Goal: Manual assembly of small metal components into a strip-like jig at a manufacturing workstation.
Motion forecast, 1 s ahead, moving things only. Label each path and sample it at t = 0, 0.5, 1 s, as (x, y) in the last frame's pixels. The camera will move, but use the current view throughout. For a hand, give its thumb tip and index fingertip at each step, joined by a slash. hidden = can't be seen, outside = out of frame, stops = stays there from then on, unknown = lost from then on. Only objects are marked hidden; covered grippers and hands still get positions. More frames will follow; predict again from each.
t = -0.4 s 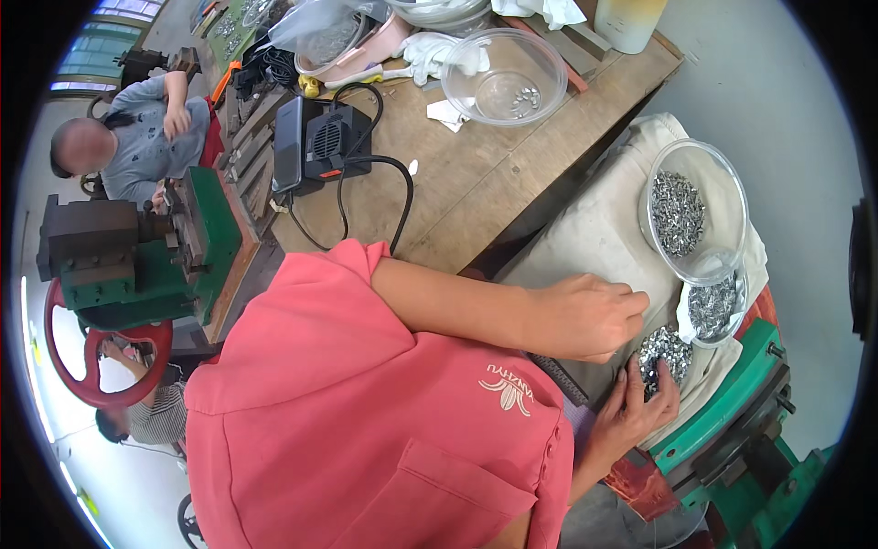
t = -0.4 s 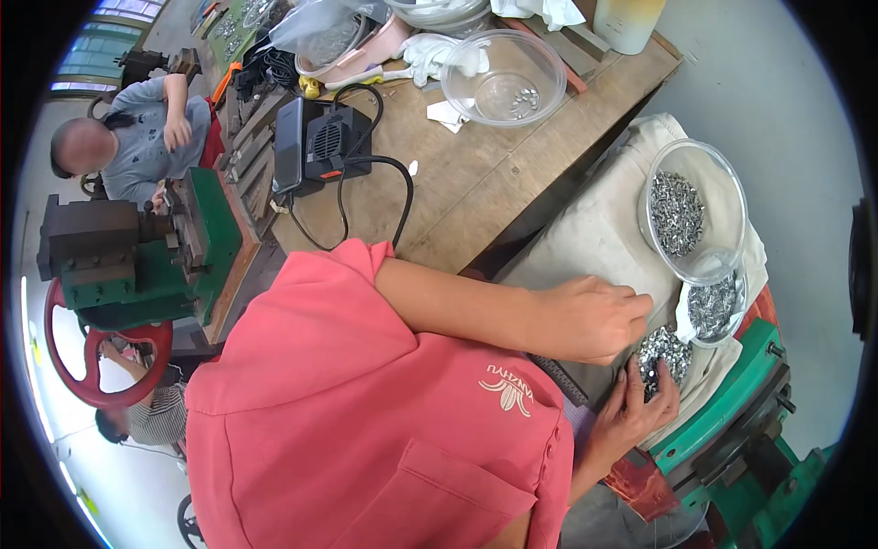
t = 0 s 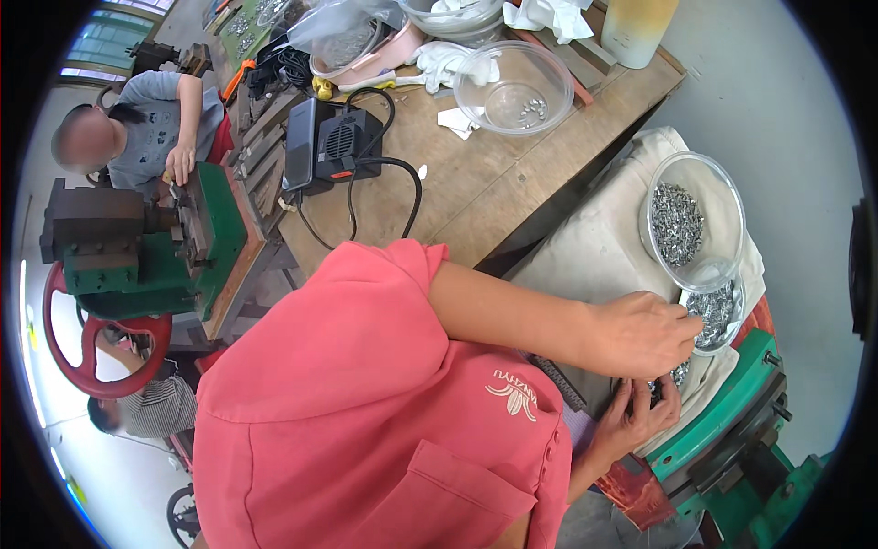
left hand: (657, 357)/(663, 343) (681, 342)/(685, 327) (677, 332)/(681, 322)

